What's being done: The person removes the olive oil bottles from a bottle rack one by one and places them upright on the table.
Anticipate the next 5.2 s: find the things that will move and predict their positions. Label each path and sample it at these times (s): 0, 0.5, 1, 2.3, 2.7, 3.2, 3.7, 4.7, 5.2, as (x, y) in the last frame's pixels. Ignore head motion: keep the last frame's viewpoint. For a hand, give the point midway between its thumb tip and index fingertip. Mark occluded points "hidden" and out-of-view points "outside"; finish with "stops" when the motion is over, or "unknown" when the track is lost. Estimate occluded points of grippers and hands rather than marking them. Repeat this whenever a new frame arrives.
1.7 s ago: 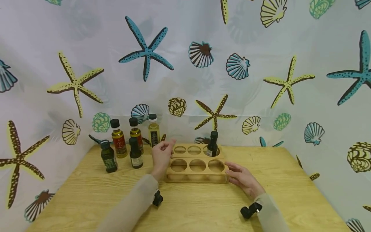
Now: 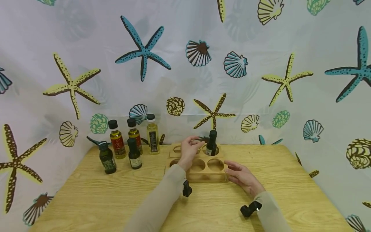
small dark olive oil bottle with white label: (212, 144) (212, 144) (212, 144) (211, 144) (210, 140) (207, 138) (200, 140) (180, 142) (171, 142)
left hand: (191, 137) (196, 137) (202, 133) (201, 137) (200, 131) (197, 128) (190, 130) (172, 131) (164, 132)

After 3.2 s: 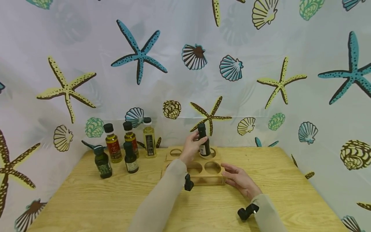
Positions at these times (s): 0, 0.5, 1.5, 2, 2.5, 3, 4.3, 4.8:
small dark olive oil bottle with white label: (203, 140) (197, 143) (177, 145) (168, 146) (158, 146) (154, 147) (152, 154) (152, 154)
left hand: (194, 131) (187, 133) (169, 134) (160, 135) (152, 136) (149, 136) (145, 143) (145, 145)

